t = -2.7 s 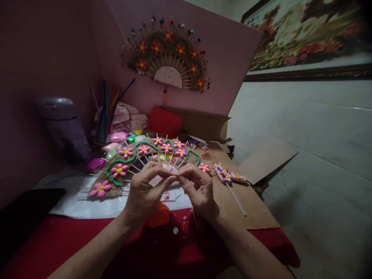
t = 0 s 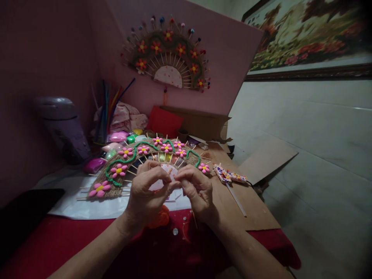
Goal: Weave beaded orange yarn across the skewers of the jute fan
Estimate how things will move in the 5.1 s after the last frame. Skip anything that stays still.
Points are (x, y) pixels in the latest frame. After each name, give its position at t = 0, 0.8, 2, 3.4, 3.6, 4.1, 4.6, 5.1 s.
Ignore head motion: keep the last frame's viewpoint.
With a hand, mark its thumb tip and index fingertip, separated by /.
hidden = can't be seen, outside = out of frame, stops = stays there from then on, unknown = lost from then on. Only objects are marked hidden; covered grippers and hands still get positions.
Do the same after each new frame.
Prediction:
left hand: (177, 182)/(171, 186) (176, 176)/(177, 173) (175, 176)/(173, 185) (176, 174)/(175, 180) (176, 175)/(176, 180) (176, 176)/(174, 182) (176, 177)/(176, 181) (175, 181)/(179, 181)
right hand: (184, 180)/(175, 182) (180, 175)/(176, 175) (176, 186)/(171, 179) (180, 178)/(175, 174) (179, 178)/(175, 175) (179, 179)/(175, 175) (179, 180)/(175, 176) (183, 180)/(181, 180)

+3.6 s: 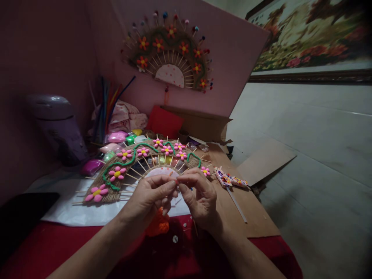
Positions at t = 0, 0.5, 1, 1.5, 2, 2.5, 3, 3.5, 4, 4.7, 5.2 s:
left hand: (179, 183)/(178, 187) (178, 184)/(176, 189) (179, 185)/(179, 189) (177, 189)/(181, 190) (177, 187)/(182, 190) (175, 190)/(184, 191) (178, 190)/(184, 189) (180, 188)/(178, 187) (179, 187)/(177, 186) (177, 189)/(182, 189) (179, 184)/(178, 186)
right hand: (182, 186)/(178, 182) (181, 186)/(177, 183) (182, 188)/(178, 184) (185, 188)/(184, 189) (183, 187)/(182, 191) (182, 183)/(182, 192) (182, 185)/(181, 193) (184, 182)/(182, 192) (181, 185)/(180, 192) (183, 185)/(184, 194) (183, 183)/(182, 191)

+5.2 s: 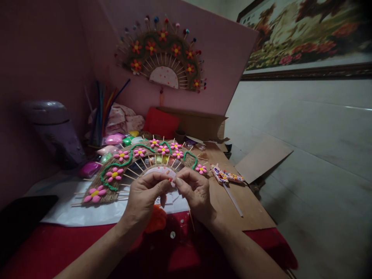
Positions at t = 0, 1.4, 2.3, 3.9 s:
floral-patterned hot glue gun: (223, 175) (246, 167) (216, 198) (198, 211)
left hand: (173, 180)/(172, 183) (173, 181)/(171, 184) (178, 187)/(177, 188) (174, 183)/(171, 187)
right hand: (177, 180)/(176, 187) (238, 174)/(245, 180) (205, 215)/(221, 238) (175, 213)/(176, 228)

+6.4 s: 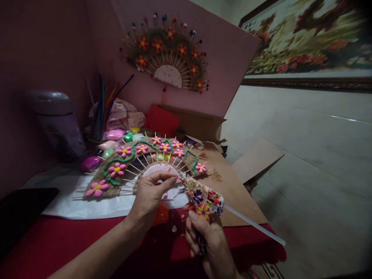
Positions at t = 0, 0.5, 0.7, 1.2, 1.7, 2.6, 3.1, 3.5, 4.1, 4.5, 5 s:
floral-patterned hot glue gun: (203, 201) (205, 205) (207, 205) (210, 198) (236, 174) (227, 180) stops
left hand: (179, 177)/(176, 178) (179, 177)/(177, 178) (179, 178)/(177, 178) (183, 182)/(180, 185) (182, 180)/(178, 184) (178, 177)/(174, 182) (177, 177)/(177, 180) (180, 179)/(177, 184) (181, 178)/(176, 186) (182, 181)/(180, 184) (183, 184)/(181, 187)
right hand: (191, 210)/(187, 220) (190, 214)/(186, 221) (190, 212)/(191, 229) (195, 204)/(192, 216) (230, 179)/(232, 173) (189, 196)/(183, 194) (183, 193)/(175, 185) (184, 185)/(184, 182) (196, 191)/(193, 188) (189, 199)/(180, 189) (190, 198)/(181, 189)

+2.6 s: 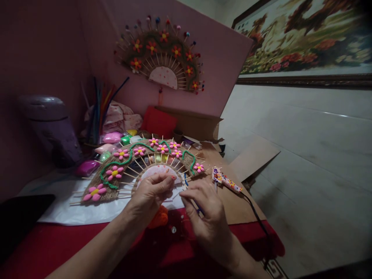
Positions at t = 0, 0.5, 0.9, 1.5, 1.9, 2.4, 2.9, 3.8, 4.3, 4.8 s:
orange yarn strand with small bead: (174, 178) (174, 179) (176, 181) (175, 181) (177, 183) (178, 184) (179, 185) stops
left hand: (176, 178)/(172, 183) (175, 178)/(175, 181) (178, 181)/(175, 185) (179, 179)/(174, 188) (180, 182)/(178, 185) (181, 185)/(179, 188) (181, 186)/(178, 189) (181, 184)/(178, 189) (182, 185)/(178, 190) (184, 187)/(180, 192)
right hand: (187, 197)/(181, 195) (181, 194)/(172, 187) (182, 186)/(181, 183) (194, 191)/(191, 188) (187, 199)/(177, 191) (188, 198)/(179, 190) (188, 200)/(179, 190) (190, 202)/(181, 191) (189, 200)/(180, 189) (189, 194)/(186, 186)

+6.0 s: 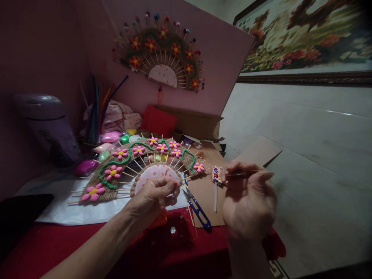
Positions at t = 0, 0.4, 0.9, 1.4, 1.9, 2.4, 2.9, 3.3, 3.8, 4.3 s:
orange yarn strand with small bead: (176, 183) (177, 183) (179, 186) (179, 187) (177, 184) (178, 187) (180, 189) (178, 188) (177, 183) (163, 172)
left hand: (179, 182)/(177, 191) (180, 183)/(177, 191) (181, 187)/(178, 194) (182, 188)/(179, 189) (180, 187)/(176, 186) (182, 190)/(179, 188) (183, 193)/(181, 191) (183, 187)/(180, 194) (181, 184)/(179, 186) (168, 172)/(162, 173)
right hand: (256, 168)/(239, 172) (185, 187)/(184, 183) (199, 179)/(199, 176) (247, 177)/(236, 183) (224, 186)/(222, 189) (190, 195)/(189, 193) (185, 187)/(182, 192) (215, 176)/(212, 185) (184, 184)/(180, 189) (185, 187)/(182, 191)

